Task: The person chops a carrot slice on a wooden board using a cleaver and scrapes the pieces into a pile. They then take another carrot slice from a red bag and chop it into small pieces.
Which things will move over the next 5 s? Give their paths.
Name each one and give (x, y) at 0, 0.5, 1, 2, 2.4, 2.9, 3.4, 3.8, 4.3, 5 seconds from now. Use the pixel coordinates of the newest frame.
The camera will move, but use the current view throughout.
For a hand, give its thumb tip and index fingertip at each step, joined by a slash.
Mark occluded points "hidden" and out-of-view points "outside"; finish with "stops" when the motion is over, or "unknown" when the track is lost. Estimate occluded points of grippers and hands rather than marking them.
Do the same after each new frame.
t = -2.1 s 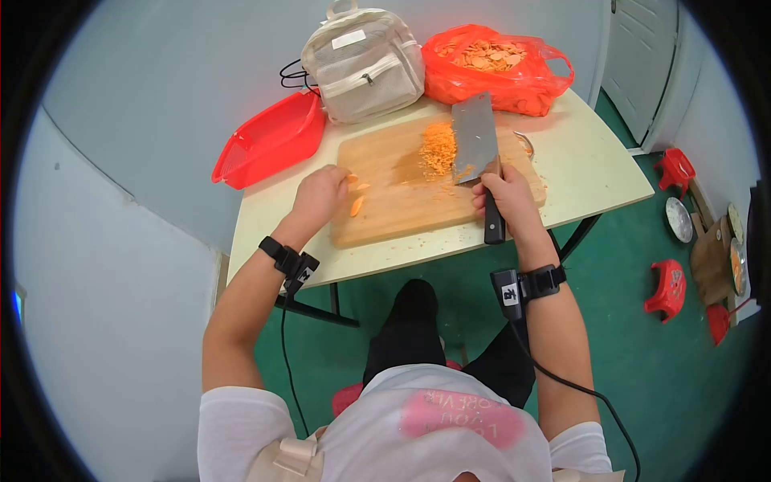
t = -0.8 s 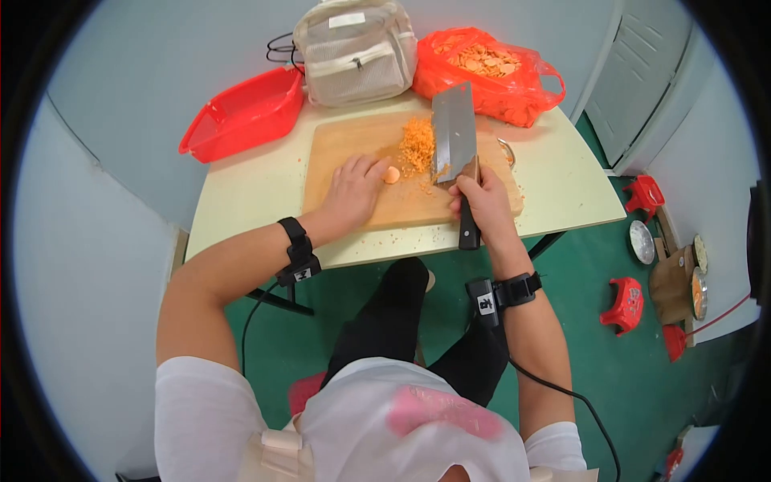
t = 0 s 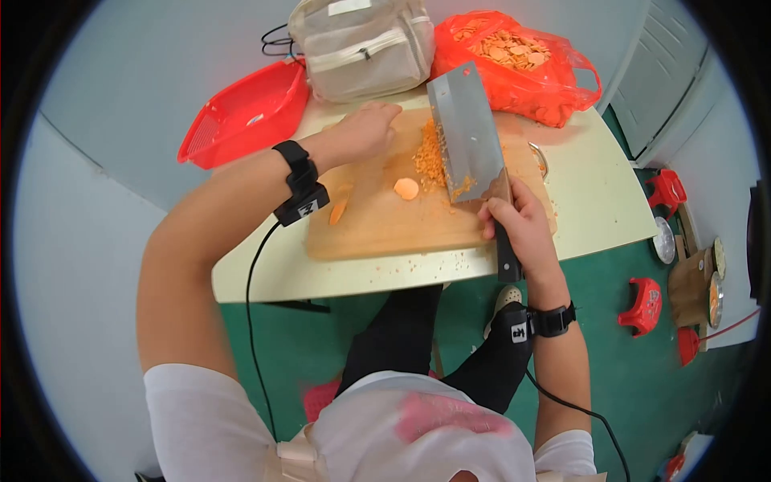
cleaver with black handle: (476, 157) (482, 157) (484, 158) (482, 161) (446, 150) (399, 168) (393, 173) (399, 163) (392, 171) (391, 160)
wooden cutting board: (426, 187) (427, 194) (426, 204) (431, 190) stops
left hand: (388, 131)/(397, 109) (412, 131)/(404, 117) (409, 140)/(400, 125) (409, 255)/(412, 190) (415, 231)/(412, 192) (418, 216)/(417, 191) (413, 218)/(418, 195) (413, 212)/(414, 190) (411, 204)/(414, 193) (407, 206)/(411, 198)
right hand: (492, 202)/(483, 186) (491, 201)/(485, 187) (492, 203)/(487, 188) (488, 200)/(485, 184) (472, 191)/(467, 174) (441, 209)/(443, 200) (435, 220)/(438, 205) (447, 204)/(439, 185) (442, 207)/(441, 194) (434, 196)/(438, 192)

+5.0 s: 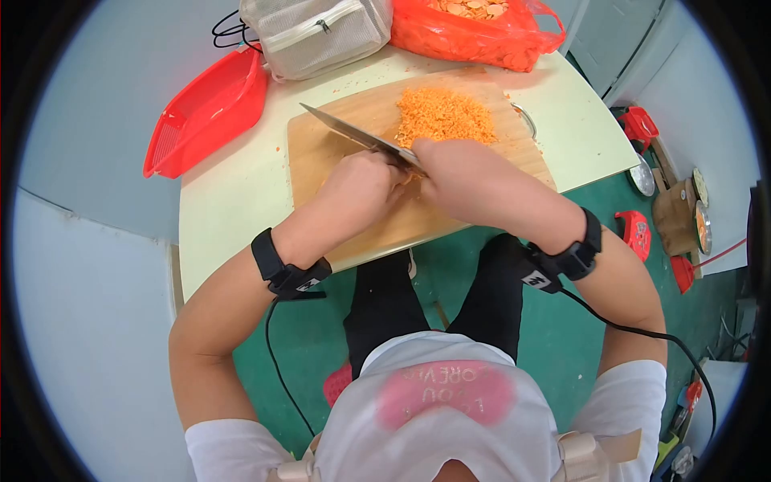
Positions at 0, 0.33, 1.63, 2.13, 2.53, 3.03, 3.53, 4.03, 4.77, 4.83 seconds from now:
cleaver with black handle: (375, 145) (387, 137) (376, 141) (395, 136) (383, 139) (387, 133) (380, 139) (380, 144) stops
right hand: (431, 176)/(432, 171) (433, 166)/(431, 160) (424, 176)/(424, 169) (436, 163)/(428, 158) (426, 174)/(424, 171) (421, 165)/(410, 163) (425, 178)/(422, 174) stops

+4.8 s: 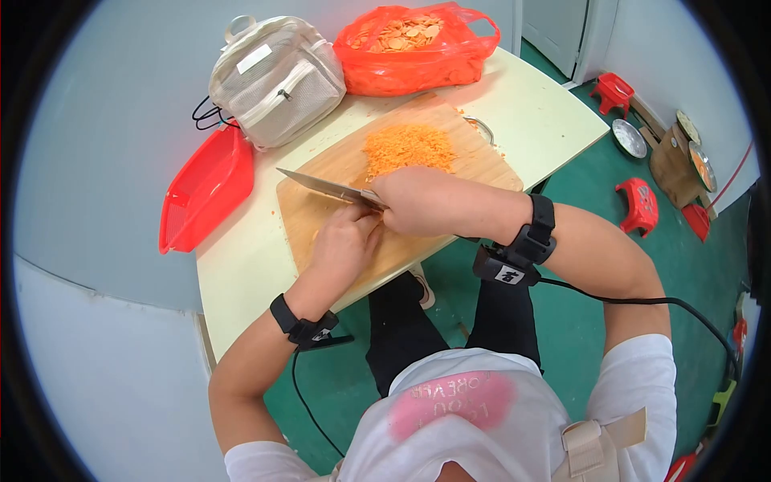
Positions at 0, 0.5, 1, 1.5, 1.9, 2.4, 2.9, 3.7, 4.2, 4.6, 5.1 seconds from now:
cleaver with black handle: (346, 194) (351, 190) (336, 191) (347, 197) (332, 194) (332, 202) (342, 202) (335, 204) (339, 194) (343, 187) (369, 156)
round carrot slice: hidden hidden hidden hidden hidden hidden hidden hidden (364, 220) (370, 214) (387, 204)
left hand: (379, 229)/(379, 219) (378, 229)/(377, 218) (380, 232)/(378, 219) (380, 233)/(377, 219) (381, 240)/(377, 226) (379, 242)/(376, 226) (380, 239)/(378, 224) (378, 242)/(376, 226) (371, 256)/(364, 232) (373, 251)/(370, 225) (375, 217)/(387, 190)
right hand: (391, 213)/(390, 206) (396, 208)/(396, 204) (383, 210)/(382, 205) (393, 217)/(393, 210) (376, 217)/(372, 211) (387, 223)/(386, 217) (386, 219)/(386, 211) (384, 223)/(383, 215) (379, 208)/(375, 206) (382, 205)/(377, 199) (412, 178)/(408, 177)

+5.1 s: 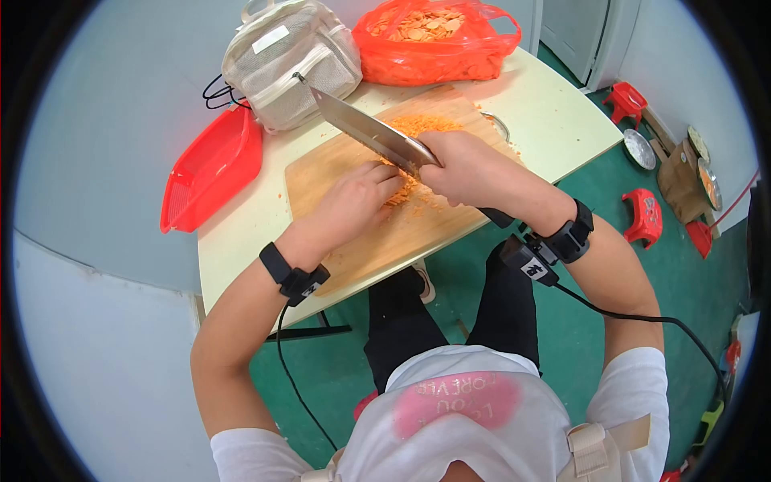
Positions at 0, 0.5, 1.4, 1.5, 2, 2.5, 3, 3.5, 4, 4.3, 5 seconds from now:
cleaver with black handle: (387, 142) (402, 147) (380, 160) (377, 161) (371, 161) (370, 158) (364, 158) (360, 161) (363, 156) (365, 158) (370, 155)
round carrot slice: (400, 193) (397, 188) (385, 186) (385, 187) (384, 188) (383, 190) (381, 190) stops
left hand: (386, 206)/(401, 179) (392, 204)/(396, 193) (378, 193)/(375, 185) (378, 192)/(375, 186) (375, 191)/(371, 188) (376, 199)/(374, 187) (370, 194)/(371, 183) (375, 199)/(374, 188) (368, 196)/(369, 189) stops
right hand: (430, 168)/(425, 167) (439, 172)/(437, 173) (407, 184)/(410, 182) (405, 185)/(408, 185) (392, 181)/(395, 184) (392, 170)/(398, 173) (387, 177)/(376, 165) (375, 178)/(385, 167) (369, 173)/(376, 158) (382, 185)/(374, 162) (391, 168)/(382, 146)

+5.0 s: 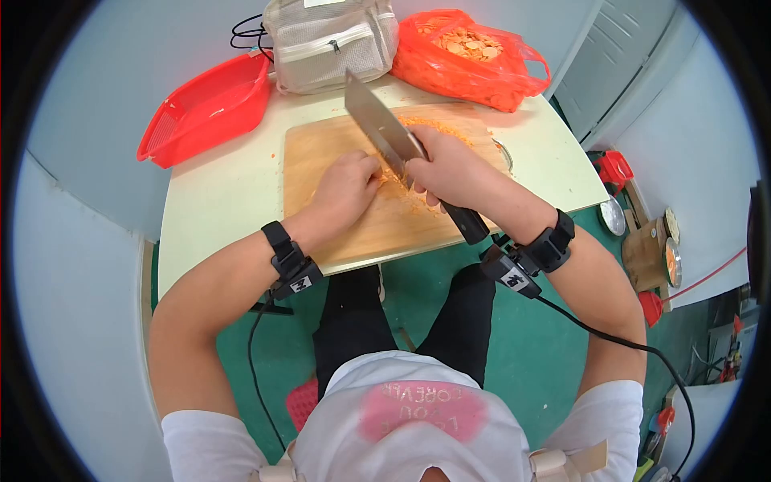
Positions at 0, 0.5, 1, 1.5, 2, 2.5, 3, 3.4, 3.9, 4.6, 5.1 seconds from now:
cleaver with black handle: (395, 142) (386, 156) (374, 148) (381, 153) (384, 151) (383, 155) (380, 149) (370, 148) (373, 149) (366, 148) (372, 151)
right hand: (414, 161)/(407, 138) (415, 179)/(403, 156) (402, 173)/(393, 159) (411, 175)/(401, 159) (418, 170)/(403, 153) (419, 173)/(405, 154) (415, 175)/(406, 163) (409, 169)/(396, 152) (403, 171)/(397, 158) (394, 165)/(389, 153) (397, 172)/(394, 163)

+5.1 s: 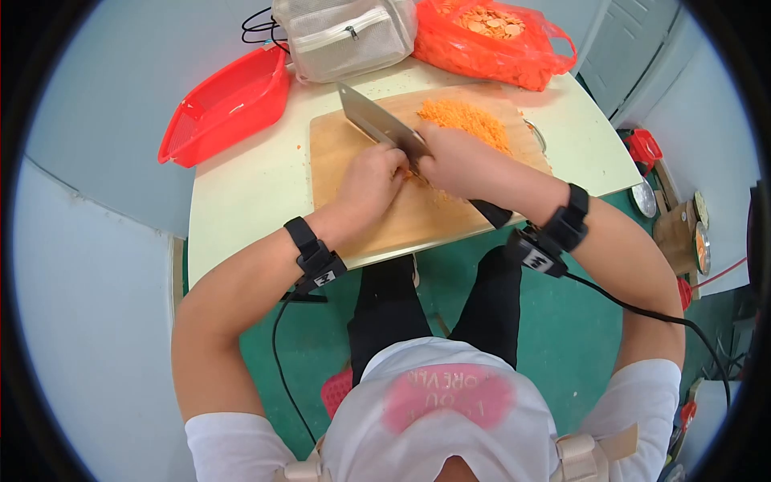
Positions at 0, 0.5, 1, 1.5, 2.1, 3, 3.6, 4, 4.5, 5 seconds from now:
cleaver with black handle: (400, 137) (406, 140) (405, 139) (398, 131) (388, 129) (394, 137) (398, 123) (385, 138) (388, 136) (388, 127)
right hand: (428, 159)/(423, 149) (436, 161)/(429, 153) (440, 160)/(431, 152) (427, 153)/(419, 145) (413, 152)/(408, 142) (422, 160)/(414, 152) (426, 146)/(419, 136) (411, 160)/(406, 151) (416, 160)/(408, 148) (414, 152)/(408, 141)

